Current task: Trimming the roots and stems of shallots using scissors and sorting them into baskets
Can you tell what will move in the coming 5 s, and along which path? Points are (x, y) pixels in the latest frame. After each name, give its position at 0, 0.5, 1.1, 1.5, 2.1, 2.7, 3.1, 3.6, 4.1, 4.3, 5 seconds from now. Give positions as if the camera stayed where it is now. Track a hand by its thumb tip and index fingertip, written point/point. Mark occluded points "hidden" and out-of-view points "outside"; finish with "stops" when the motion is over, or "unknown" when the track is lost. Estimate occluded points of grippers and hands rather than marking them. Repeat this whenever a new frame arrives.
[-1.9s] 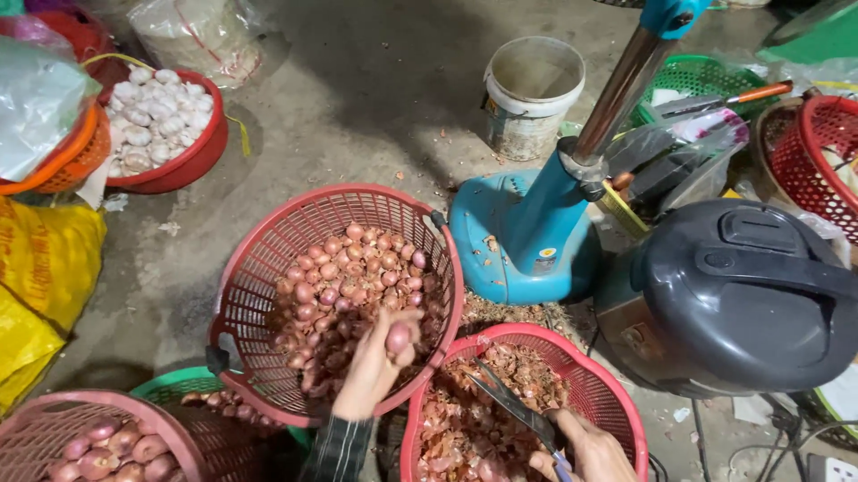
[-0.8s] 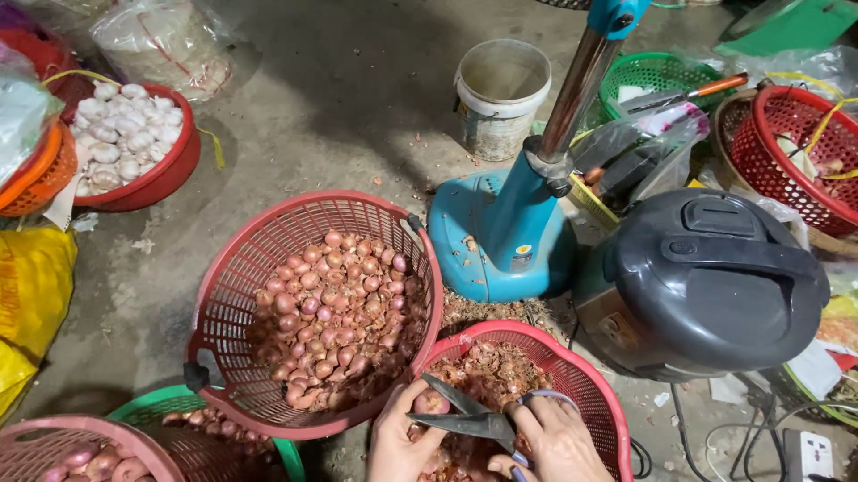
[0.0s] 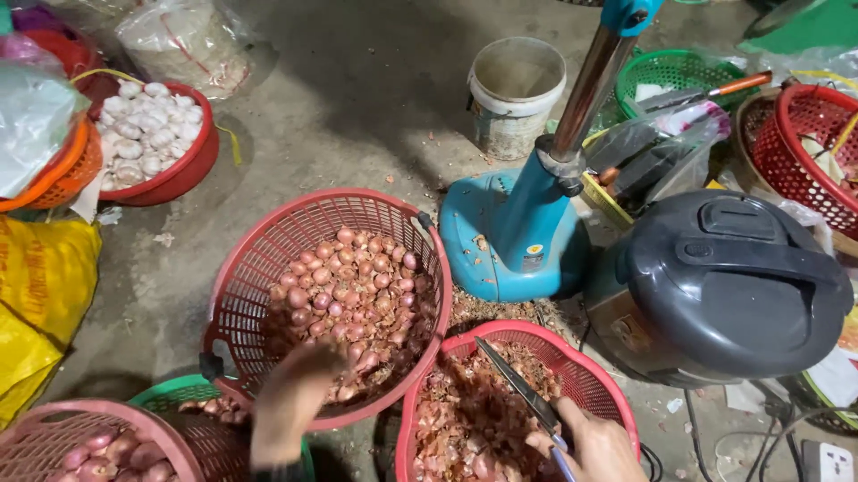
scissors with purple handles: (542, 411) (545, 413) (508, 424) (503, 434) (508, 431) (511, 428) (516, 431) (526, 425) (539, 427) (537, 424) (522, 417)
shallot: hidden hidden (434, 393) (453, 421) (446, 404) (445, 399) (442, 396) (428, 401) (226, 461) hidden hidden
left hand: (307, 393)/(339, 386) (354, 340)/(373, 341) (444, 412)/(444, 378) (468, 434)/(473, 398) (462, 431)/(450, 388) (454, 422)/(445, 385) (450, 417)/(433, 374) (438, 416)/(439, 383) (256, 374)/(257, 401) (354, 330)/(356, 339) (414, 375)/(413, 330)
right hand: (529, 439)/(559, 424) (530, 436)/(555, 421) (503, 462)/(523, 409) (495, 468)/(520, 430) (498, 468)/(517, 405) (503, 464)/(533, 433) (504, 460)/(534, 443) (511, 453)/(534, 429) (524, 450)/(541, 421) (521, 444)/(543, 428) (512, 453)/(529, 410)

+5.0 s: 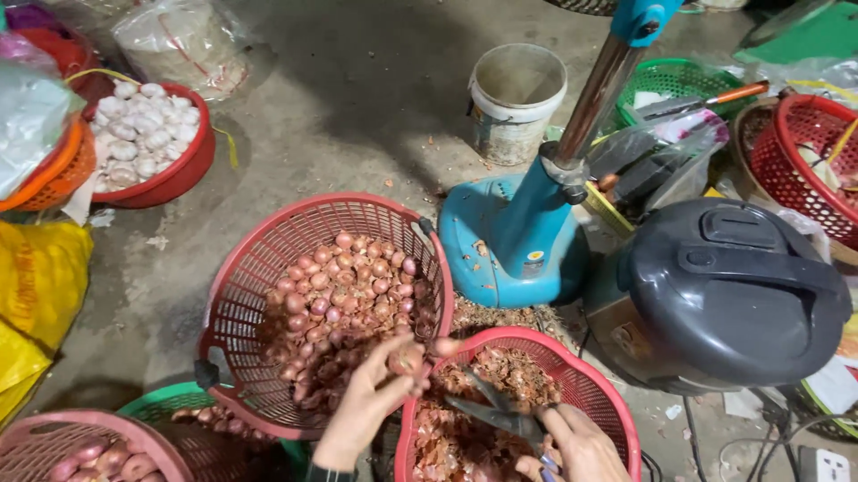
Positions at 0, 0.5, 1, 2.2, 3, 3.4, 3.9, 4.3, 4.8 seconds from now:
scissors with purple handles: (523, 424) (506, 443) (514, 435) (521, 435) (623, 432) (666, 470) outside outside outside
shallot: (404, 359) (447, 424) (453, 405) (446, 407) hidden hidden hidden hidden hidden
shallot: (444, 347) hidden hidden hidden hidden hidden hidden hidden (470, 464)
left hand: (414, 382)/(413, 336) (464, 443)/(470, 427) (449, 428)/(452, 385) (460, 425)/(449, 389) (450, 388)/(452, 401) (491, 414)/(510, 391) (515, 421)/(519, 421) (499, 440)/(498, 389) outside/(480, 447)
right hand: (513, 461)/(529, 417) (498, 480)/(522, 436) (506, 472)/(533, 435) (509, 469)/(538, 445) (598, 435)/(615, 423) (647, 477)/(658, 476) outside outside/(574, 470) outside

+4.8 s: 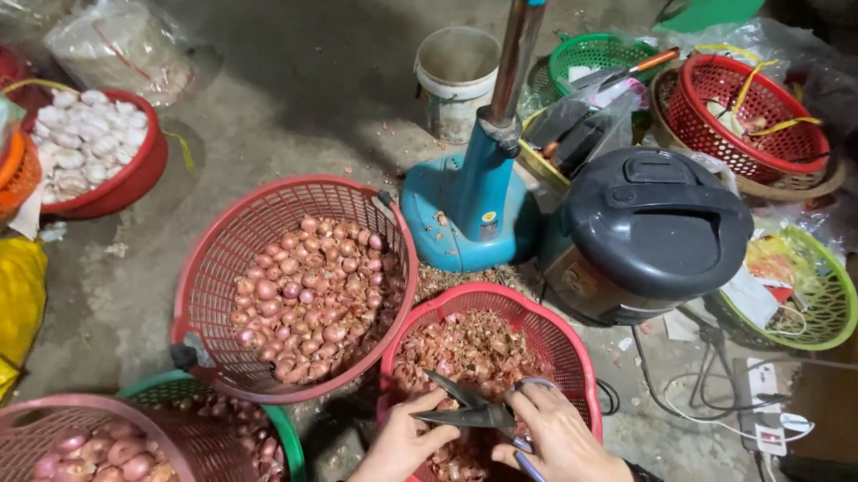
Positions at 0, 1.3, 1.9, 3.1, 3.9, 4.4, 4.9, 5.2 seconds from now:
scissors with purple handles: (495, 416) (487, 404) (486, 405) (495, 390) (481, 405) (479, 398) (489, 386) (498, 392)
shallot: (446, 408) (435, 396) (432, 391) hidden hidden hidden hidden hidden
shallot: hidden hidden hidden (374, 332) (428, 397) (461, 411) (472, 418) (467, 418)
left hand: (458, 429)/(455, 393) (432, 403)/(434, 380) (440, 404)/(429, 383) (362, 315)/(392, 314) (422, 401)/(432, 388) (457, 394)/(466, 384) (472, 412)/(474, 422) (459, 408)/(466, 412)
right hand: (487, 453)/(508, 413) (481, 435)/(508, 413) (480, 431)/(499, 404) (486, 415)/(503, 392) (474, 430)/(486, 393) (453, 428)/(471, 393) (475, 404)/(476, 405) (481, 405)/(483, 395)

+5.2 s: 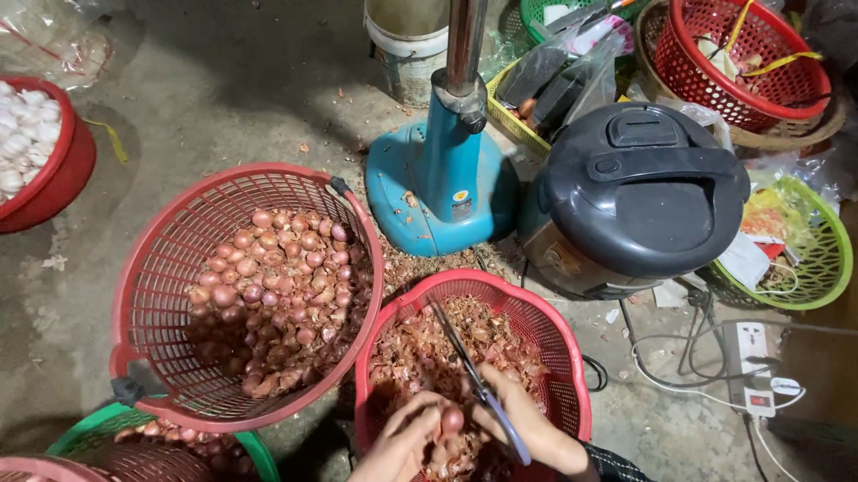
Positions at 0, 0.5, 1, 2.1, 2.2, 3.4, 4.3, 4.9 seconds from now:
scissors with purple handles: (481, 390) (482, 374) (479, 381) (500, 397) (503, 396) (464, 404) (470, 397) (507, 382)
shallot: (450, 419) (442, 406) (439, 406) hidden hidden hidden hidden hidden
left hand: (441, 410)/(449, 411) (448, 410)/(453, 381) (436, 410)/(447, 394) (283, 317)/(297, 320) (289, 342)/(290, 346) (429, 410)/(425, 413) (419, 400)/(402, 381) (310, 332)/(313, 318)
right hand: (464, 405)/(466, 394) (455, 406)/(465, 387) (461, 416)/(465, 394) (487, 418)/(508, 403) (486, 419)/(506, 402) (460, 438)/(471, 402) (466, 425)/(490, 405) (492, 404)/(513, 384)

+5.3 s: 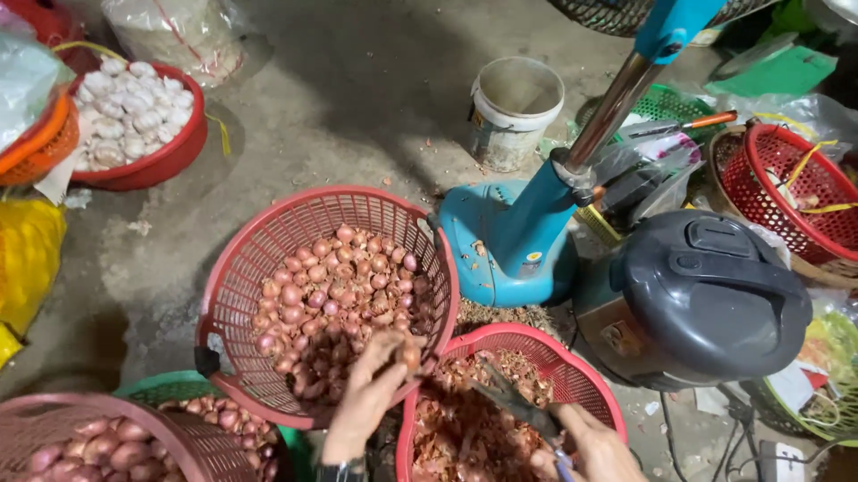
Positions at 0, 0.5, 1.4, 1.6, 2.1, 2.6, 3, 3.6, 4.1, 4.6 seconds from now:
scissors with purple handles: (539, 420) (493, 438) (501, 431) (499, 434) (507, 436) (525, 432) (536, 434) (527, 430) (498, 425) (525, 426)
shallot: (409, 355) (442, 426) (448, 412) (448, 413) (449, 413) (385, 412) hidden hidden hidden hidden
shallot: hidden hidden hidden hidden hidden hidden hidden (396, 327) (437, 396) hidden
left hand: (410, 365)/(412, 341) (444, 435)/(440, 413) (442, 428)/(441, 397) (444, 431)/(441, 400) (444, 428)/(443, 399) (380, 403)/(387, 410) (337, 325)/(332, 354) (396, 326)/(416, 321) (438, 411)/(437, 380) (292, 356)/(285, 363)
right hand: (528, 452)/(543, 420) (489, 474)/(508, 446) (488, 470)/(509, 417) (486, 473)/(510, 431) (497, 461)/(528, 453) (511, 451)/(525, 435) (515, 447)/(533, 434) (512, 448)/(528, 435) (490, 457)/(506, 415) (509, 449)/(531, 429)

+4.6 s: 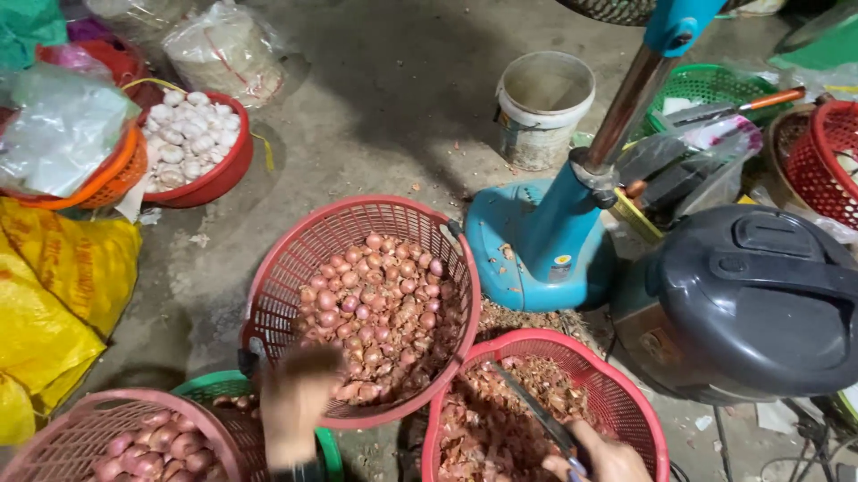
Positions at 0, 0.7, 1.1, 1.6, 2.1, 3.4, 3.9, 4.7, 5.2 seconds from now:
scissors with purple handles: (562, 439) (572, 429) (541, 426) (514, 441) (528, 426) (558, 427) (564, 434) (524, 432) (532, 429)
shallot: hidden (368, 296) (431, 359) (470, 433) (467, 390) hidden hidden hidden hidden
shallot: hidden hidden hidden hidden hidden hidden hidden (484, 415) (474, 396)
left hand: (326, 360)/(319, 368) (383, 300)/(384, 288) (440, 375)/(440, 332) (477, 452)/(492, 419) (465, 410)/(463, 377) (397, 396)/(419, 380) (361, 342)/(363, 344) (494, 428)/(496, 425) (466, 412)/(472, 380)
right hand: (544, 462)/(568, 443) (556, 444)/(563, 422) (532, 460)/(550, 410) (509, 473)/(536, 444) (516, 461)/(540, 416) (539, 450)/(568, 439) (544, 450)/(570, 440) (517, 463)/(541, 433) (522, 466)/(545, 417)

